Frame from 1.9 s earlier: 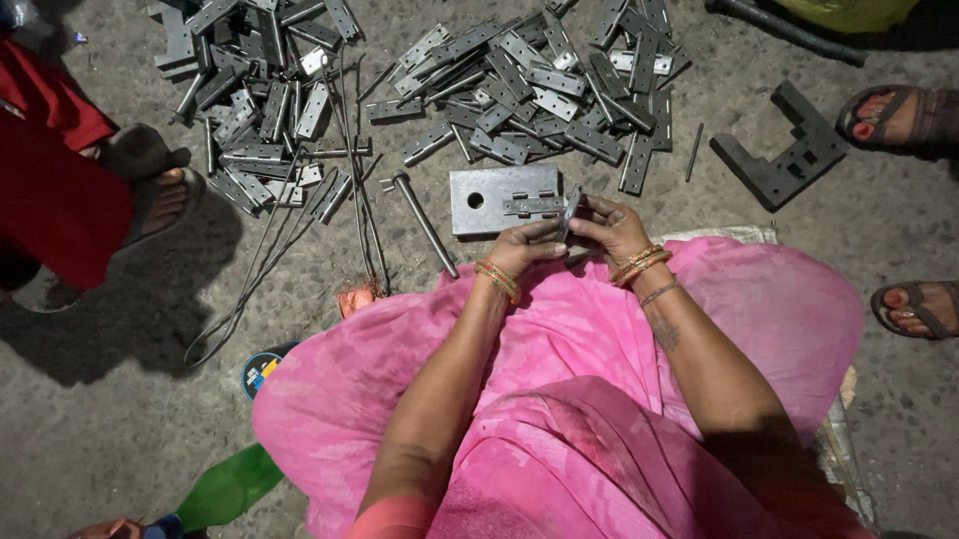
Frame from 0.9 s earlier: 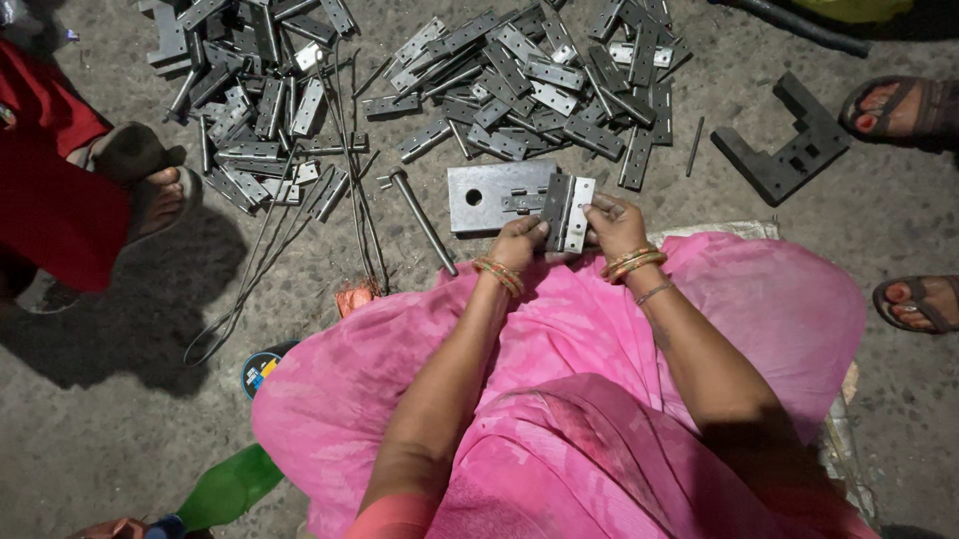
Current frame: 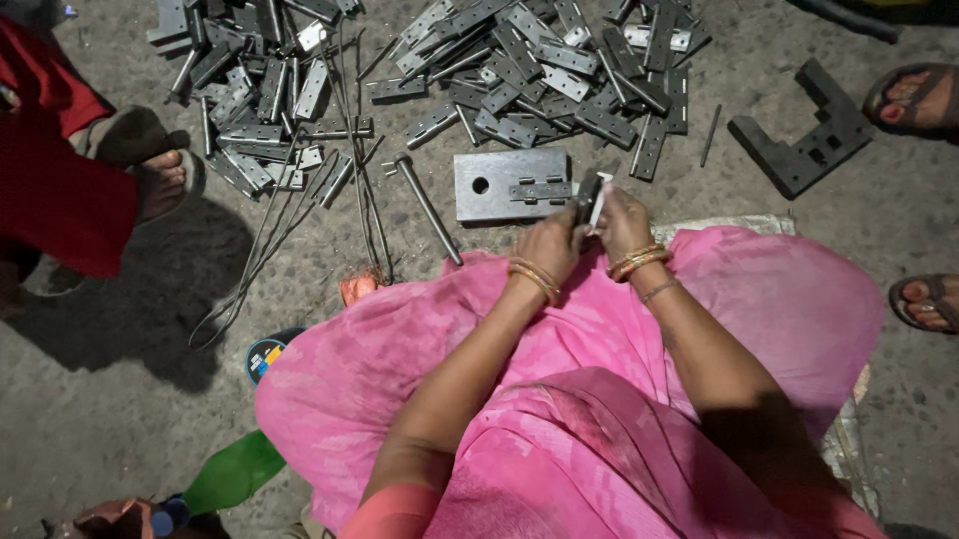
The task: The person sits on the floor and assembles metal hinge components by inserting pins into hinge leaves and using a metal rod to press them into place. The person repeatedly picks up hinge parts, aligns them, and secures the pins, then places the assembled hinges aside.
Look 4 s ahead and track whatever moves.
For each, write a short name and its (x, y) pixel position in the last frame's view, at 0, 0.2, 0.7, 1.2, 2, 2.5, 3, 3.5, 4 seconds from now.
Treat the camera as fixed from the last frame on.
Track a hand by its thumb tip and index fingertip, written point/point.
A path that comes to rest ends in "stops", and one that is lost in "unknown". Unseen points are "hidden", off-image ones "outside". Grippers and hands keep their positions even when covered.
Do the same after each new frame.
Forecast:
folding steel hinge: (593, 201) (602, 201) (606, 197) (596, 201) (623, 213) (640, 205) (625, 208) (617, 207) (611, 196)
left hand: (583, 230)/(575, 206) (594, 241)/(586, 197) (582, 220)/(575, 203) (568, 224)/(569, 202) (589, 229)/(590, 216) (515, 165)/(518, 157) (541, 132)/(542, 135) (549, 131)/(547, 137) (508, 128)/(513, 84)
right hand: (605, 178)/(595, 185) (598, 191)/(602, 189) (602, 189)/(610, 174) (592, 177)/(597, 173) (615, 193)/(620, 189) (643, 182)/(646, 184) (627, 187)/(628, 186) (612, 191)/(616, 189) (606, 177)/(609, 175)

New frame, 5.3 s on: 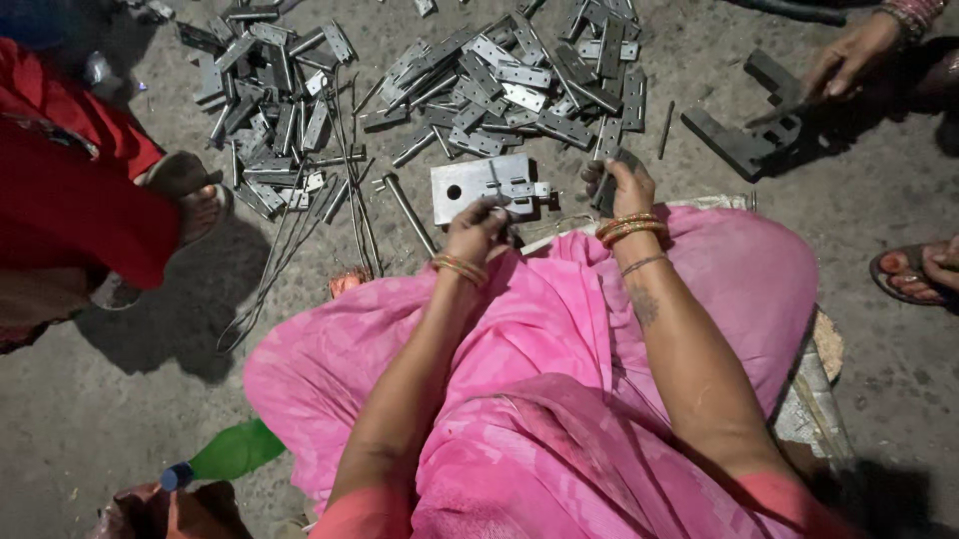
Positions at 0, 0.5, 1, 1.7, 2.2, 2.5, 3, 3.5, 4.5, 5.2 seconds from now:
folding steel hinge: (616, 180) (618, 180) (614, 183) (626, 169) (636, 168) (637, 175) (624, 167) (530, 148) (523, 149) (519, 148)
thin hinge pin: (496, 183) (575, 226) (587, 215) (575, 226) (595, 198) (597, 201) (560, 206) (519, 157) hidden hidden
thick metal rod with head: (411, 214) (411, 214) (411, 214) (411, 214) (411, 214) (411, 214) (411, 214) (411, 214) (408, 214) (401, 174)
left hand: (504, 211)/(509, 198) (563, 250)/(571, 239) (565, 253)/(580, 245) (563, 244)/(565, 233) (578, 225)/(579, 212) (580, 230)/(575, 229) (558, 246)/(551, 236) (528, 199)/(523, 173) (425, 227)/(413, 227) (414, 198)/(420, 201)
right hand: (610, 152)/(607, 148) (616, 154)/(616, 151) (609, 157)/(608, 153) (615, 149)/(620, 141) (631, 142)/(639, 133) (632, 149)/(639, 144) (617, 145)/(621, 137) (521, 163)/(508, 152) (512, 156)/(505, 150) (507, 157)/(501, 149)

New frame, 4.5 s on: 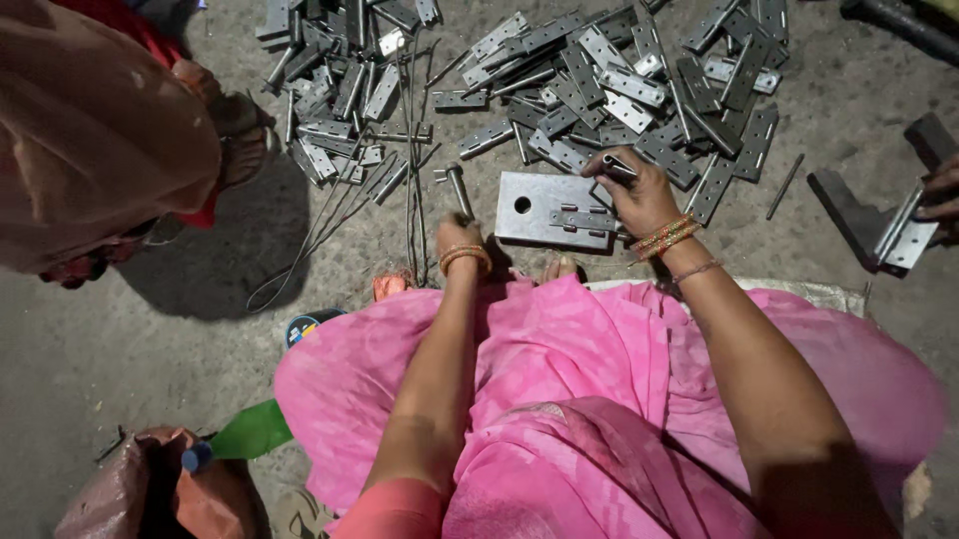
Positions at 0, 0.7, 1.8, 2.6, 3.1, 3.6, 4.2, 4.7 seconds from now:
folding steel hinge: (614, 172) (609, 168) (606, 182) (607, 178) (606, 183) stops
thick metal rod with head: (465, 207) (469, 169) (588, 182) (587, 168) (584, 178) (586, 190) (588, 180) (590, 191)
left hand: (478, 219)/(465, 216) (475, 192)/(481, 194) (559, 229)/(560, 199) (553, 228)/(554, 196) (555, 227)/(556, 193) (560, 231)/(562, 203) stops

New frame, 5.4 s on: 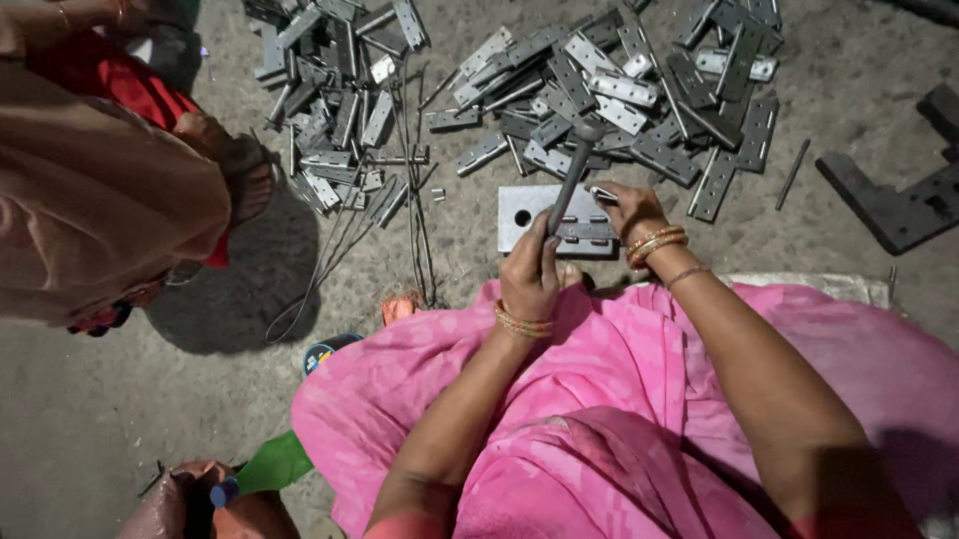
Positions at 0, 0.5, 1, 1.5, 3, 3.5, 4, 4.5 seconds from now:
folding steel hinge: (604, 196) (620, 184) (632, 177) (617, 215) (624, 256) (629, 256) (629, 263) (618, 259)
thick metal rod with head: (569, 183) (503, 221) (465, 206) (468, 223) stops
left hand: (549, 242)/(545, 214) (508, 217)/(504, 207) (482, 215)/(472, 205) (608, 252)/(600, 213) (600, 273)/(615, 255) (590, 276)/(608, 252) (597, 306)/(609, 258) (589, 270)/(599, 261)
right hand: (601, 199)/(591, 183) (607, 183)/(611, 164) (635, 155)/(634, 162) (618, 198)/(616, 206) (624, 253)/(616, 248) (626, 249)/(621, 245) (627, 255)/(638, 237) (610, 255)/(614, 242)

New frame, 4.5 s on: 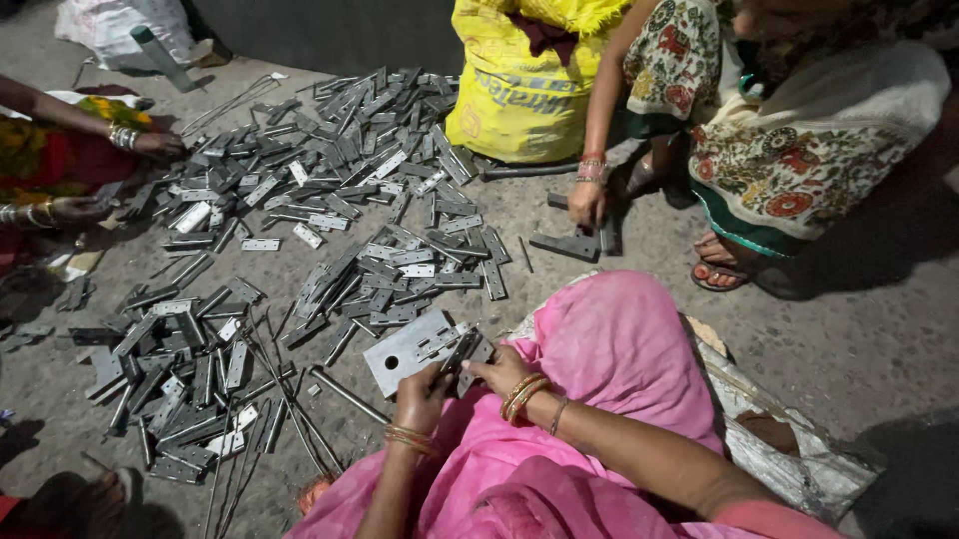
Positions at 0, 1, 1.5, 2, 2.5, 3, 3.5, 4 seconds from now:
folding steel hinge: (466, 359) (466, 394) (554, 323) outside hidden hidden hidden hidden
left hand: (451, 376)/(455, 368) (444, 404)/(456, 396) (394, 361)/(405, 361) (397, 369)/(407, 368) (396, 380)/(399, 380) (416, 360)/(424, 359) (410, 349)/(418, 349) (376, 337)/(382, 332)
right hand: (460, 361)/(458, 352) (471, 396)/(467, 391) (561, 331)/(558, 326) outside outside unknown

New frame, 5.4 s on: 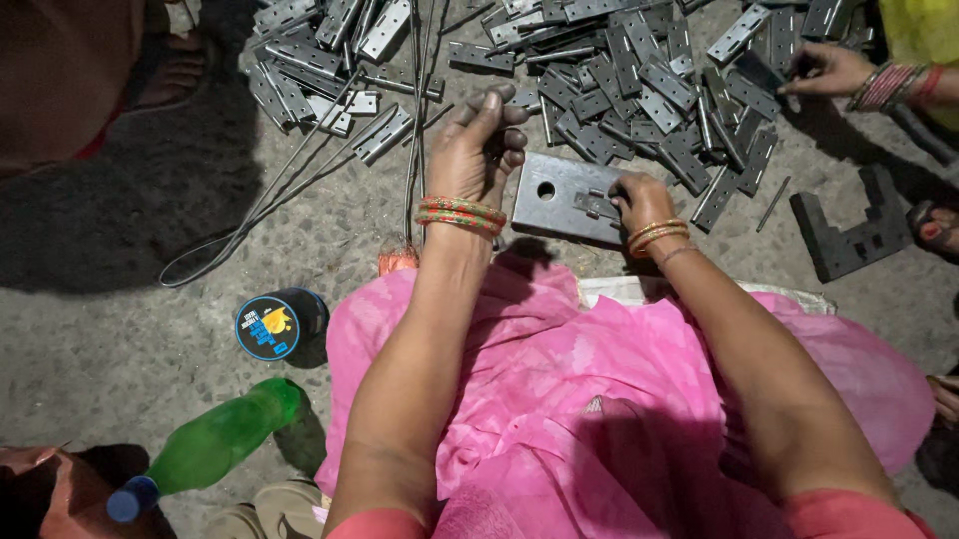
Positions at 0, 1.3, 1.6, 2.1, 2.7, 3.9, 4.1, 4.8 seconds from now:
steel block with hole: (572, 201) (595, 202) stops
steel hinge leaf: (599, 205) (611, 206) (616, 212) (616, 209) (637, 215) (628, 242) (634, 238) (628, 245)
steel hinge leaf: hidden (564, 153) (568, 154) (568, 154) (564, 157) (594, 239) stops
left hand: (491, 94)/(505, 92) (571, 147)/(575, 157) (572, 148)/(577, 153) (573, 147)/(577, 152) (568, 154)/(569, 154) (596, 246)/(594, 218) (591, 243)/(587, 221) (587, 245)/(589, 215)
right hand: (605, 196)/(610, 182) (642, 163)/(639, 153) (632, 201)/(639, 185) (606, 219)/(622, 188) (632, 203)/(637, 193) (624, 239)/(629, 229) (633, 236)/(634, 225) (624, 244)/(624, 236)

